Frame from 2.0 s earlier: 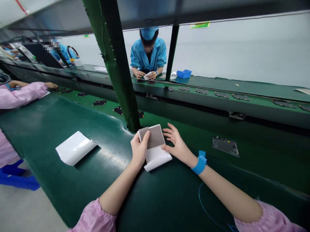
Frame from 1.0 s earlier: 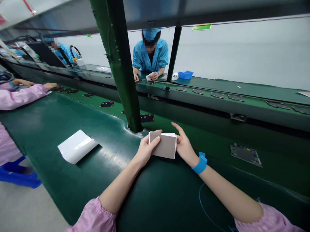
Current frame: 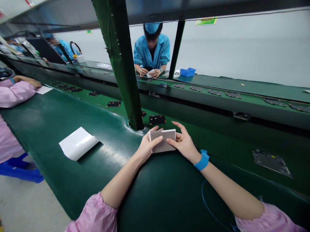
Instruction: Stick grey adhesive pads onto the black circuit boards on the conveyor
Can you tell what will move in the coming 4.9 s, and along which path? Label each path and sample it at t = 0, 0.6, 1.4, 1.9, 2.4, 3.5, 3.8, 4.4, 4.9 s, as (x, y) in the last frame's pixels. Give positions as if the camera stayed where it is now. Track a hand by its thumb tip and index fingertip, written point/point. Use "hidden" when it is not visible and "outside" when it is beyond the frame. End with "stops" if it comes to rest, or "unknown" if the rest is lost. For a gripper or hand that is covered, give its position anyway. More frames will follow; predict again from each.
grey adhesive pad sheet on white backing: (162, 140) (163, 140) (171, 148) stops
black circuit board: (157, 120) (157, 120) (157, 120) (157, 120) (157, 120) (157, 120) (157, 120) (157, 120) (250, 138)
left hand: (162, 136)/(158, 127) (162, 136)/(162, 136) (169, 142)/(169, 142) stops
right hand: (166, 138)/(171, 122) (166, 138)/(172, 124) (178, 120)/(179, 122) (181, 123)/(182, 125) (185, 121)/(187, 120) (178, 123)/(181, 128) (181, 126)/(184, 130) (225, 146)/(219, 132) (261, 151)/(263, 135)

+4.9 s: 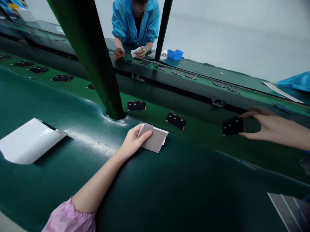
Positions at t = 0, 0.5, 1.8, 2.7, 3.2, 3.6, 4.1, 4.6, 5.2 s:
black circuit board: (233, 126) (218, 138) (218, 138) (218, 138) (218, 138) (218, 138) (218, 138) hidden hidden
black circuit board: (176, 121) (182, 123) (225, 144) stops
black circuit board: (137, 106) (137, 106) (137, 106) (137, 106) (137, 106) (185, 118) (192, 127) (198, 137) (198, 137)
right hand: (231, 134)/(233, 120) (186, 132)/(189, 124) (152, 126)/(156, 130) (169, 113)/(173, 116) (181, 124)/(178, 114) (194, 122)/(197, 112) (159, 121)/(161, 123) (151, 125)/(154, 129) (158, 106)/(160, 109)

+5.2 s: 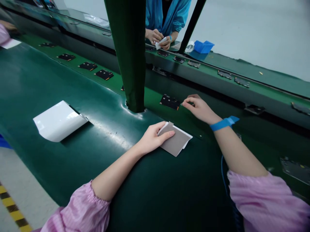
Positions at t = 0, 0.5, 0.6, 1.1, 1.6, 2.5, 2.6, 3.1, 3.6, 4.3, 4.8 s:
black circuit board: (170, 102) (170, 102) (170, 102) (170, 102) (170, 102) (197, 115) (200, 116) (211, 122) (274, 126) (261, 158) (261, 158)
black circuit board: hidden hidden hidden (160, 102) (160, 102) (160, 102) (160, 102) (160, 102) (160, 102) (179, 113) (204, 119)
right hand: (181, 104)/(182, 107) (180, 103)/(183, 107) (181, 105)/(185, 107) (178, 117)/(179, 121) (176, 118)/(176, 121) unknown

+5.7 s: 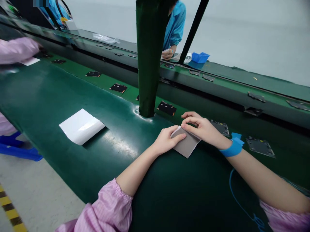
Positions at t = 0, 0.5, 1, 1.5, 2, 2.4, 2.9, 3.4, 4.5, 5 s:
grey adhesive pad sheet on white backing: (186, 141) (186, 141) (186, 140) (185, 139) (184, 138) (181, 133) (182, 134) (183, 135) (179, 134) (179, 134)
black circuit board: (167, 108) (167, 108) (167, 108) (187, 115) (209, 118) (303, 162) stops
left hand: (186, 134)/(182, 137) (186, 133)/(184, 135) (186, 133)/(184, 136) (186, 132)/(183, 133) (184, 130)/(180, 130) (181, 126)/(177, 127) (182, 129)/(180, 131) (181, 127)/(179, 129) (179, 126)/(176, 129) (180, 126)/(176, 128)
right hand: (180, 125)/(182, 128) (178, 108)/(179, 111) (182, 112)/(183, 114) (188, 123)/(190, 117) (194, 122)/(195, 109) (192, 124)/(186, 120) (186, 129)/(185, 131) (189, 128)/(189, 133) (195, 125)/(193, 124) (196, 125)/(194, 128)

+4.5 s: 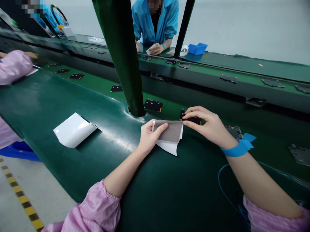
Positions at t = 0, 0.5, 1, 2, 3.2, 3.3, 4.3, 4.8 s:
left hand: (167, 124)/(165, 127) (168, 123)/(165, 126) (168, 125)/(165, 127) (171, 127)/(168, 129) stops
right hand: (182, 121)/(182, 121) (183, 122)/(183, 125) (212, 116)/(212, 120) (190, 125)/(190, 126) (196, 117)/(200, 119) (199, 116)/(202, 115) (181, 116)/(182, 119) (167, 102)/(169, 104)

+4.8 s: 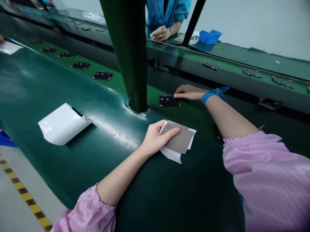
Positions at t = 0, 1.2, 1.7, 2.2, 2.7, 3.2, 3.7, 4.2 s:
grey adhesive pad sheet on white backing: (178, 137) (172, 136) (172, 136) (172, 136) (173, 137) (174, 138) (174, 139) (177, 148)
black circuit board: (201, 121) (201, 121) (201, 121) outside hidden hidden hidden hidden
black circuit board: (170, 101) (170, 101) (170, 101) (170, 101) (238, 127) (246, 130) outside outside
left hand: (179, 129)/(174, 132) (178, 130)/(169, 128) (177, 129)/(168, 127) (178, 129)/(169, 126) (179, 129)/(171, 129) (180, 130)/(172, 129) (177, 129)/(172, 129) (183, 136)/(174, 137)
right hand: (172, 97)/(173, 99) (304, 168)/outside (304, 159)/(303, 167) (293, 151)/(297, 149) (211, 120)/(219, 124) (220, 123)/(217, 122) (179, 129)/(178, 121) (175, 133)/(173, 133)

